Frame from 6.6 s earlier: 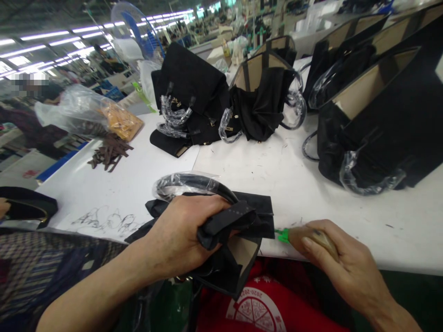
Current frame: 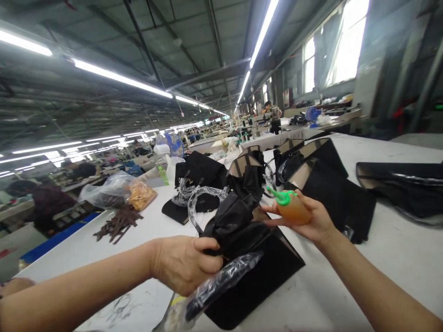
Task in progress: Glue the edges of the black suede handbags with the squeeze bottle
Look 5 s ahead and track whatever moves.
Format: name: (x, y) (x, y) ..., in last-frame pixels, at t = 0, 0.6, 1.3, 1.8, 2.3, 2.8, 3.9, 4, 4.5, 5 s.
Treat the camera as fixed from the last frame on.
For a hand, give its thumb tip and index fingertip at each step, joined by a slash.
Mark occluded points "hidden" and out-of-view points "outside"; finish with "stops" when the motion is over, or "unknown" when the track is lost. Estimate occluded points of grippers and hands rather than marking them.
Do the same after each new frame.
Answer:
black suede handbag: (246, 263) (246, 259) (221, 266) (206, 253) (236, 267) (217, 270) (203, 276) (203, 281) (216, 300) (218, 308)
glue squeeze bottle with green nozzle: (293, 208) (267, 214) (237, 218) (303, 227) (278, 244) (253, 241) (286, 243) (303, 253) (316, 268) (307, 263)
left hand: (206, 281)/(195, 282) (220, 239)/(232, 218) (236, 227)/(242, 229) (202, 201)/(202, 207) (218, 288)/(230, 277) (219, 234)/(214, 234) (214, 227)/(222, 227) (221, 228)/(225, 230) (250, 252)/(250, 242) (255, 259)/(251, 250)
right hand: (295, 192)/(284, 198) (268, 195)/(259, 200) (245, 200)/(236, 205) (311, 211)/(295, 211) (281, 224)/(269, 225) (261, 222)/(255, 222) (290, 227)/(284, 228) (305, 236)/(298, 236) (314, 261)/(314, 263) (302, 259)/(304, 259)

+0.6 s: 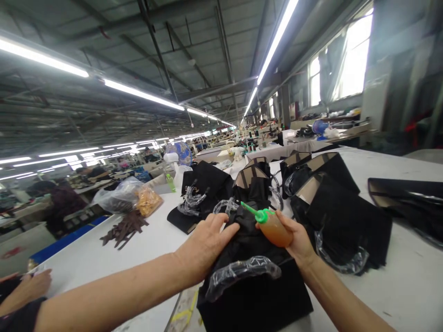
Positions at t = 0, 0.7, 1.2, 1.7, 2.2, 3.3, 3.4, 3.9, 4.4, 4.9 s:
black suede handbag: (253, 277) (226, 281) (212, 266) (243, 284) (223, 286) (207, 291) (207, 297) (219, 321) (220, 330) (222, 331)
glue squeeze bottle with green nozzle: (274, 229) (243, 232) (312, 246) (286, 262) (260, 257) (295, 262) (313, 275) (328, 293) (317, 287) (317, 283)
left hand: (226, 252)/(238, 231) (243, 241)/(248, 243) (211, 212)/(210, 218) (224, 306)/(236, 295) (225, 247)/(220, 247) (220, 239)/(227, 239) (227, 241)/(231, 243) (256, 269)/(256, 258) (261, 277)/(257, 267) (258, 268)/(251, 266)
right hand: (275, 210)/(266, 214) (253, 214)/(243, 218) (320, 229)/(303, 228) (289, 241)/(276, 240) (268, 237)/(263, 237) (299, 244)/(292, 245) (315, 255)/(307, 255) (325, 285)/(326, 287) (312, 281)/(314, 282) (311, 278)/(314, 278)

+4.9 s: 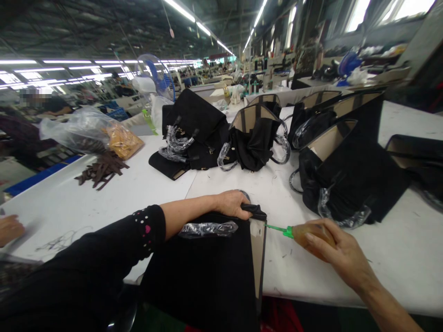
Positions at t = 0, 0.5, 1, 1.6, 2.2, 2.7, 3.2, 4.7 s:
black suede handbag: (206, 269) (207, 270) (208, 269) (209, 271) (209, 272) (209, 271) (209, 264) (215, 247)
glue squeeze bottle with green nozzle: (310, 236) (307, 227) (306, 236) (308, 255) (308, 270) (311, 291) (315, 278) (315, 289)
left hand: (249, 218)/(241, 216) (248, 218)/(242, 217) (249, 219)/(243, 217) (250, 219)/(242, 217) (251, 219)/(243, 216) (251, 219)/(243, 217) (252, 219)/(243, 216) (250, 203)/(240, 201)
right hand: (306, 233)/(306, 230) (305, 227)/(303, 224) (302, 232)/(299, 227) (304, 251)/(300, 240) (307, 271)/(300, 257) (308, 285)/(300, 270) (312, 285)/(305, 270) (309, 288)/(306, 281)

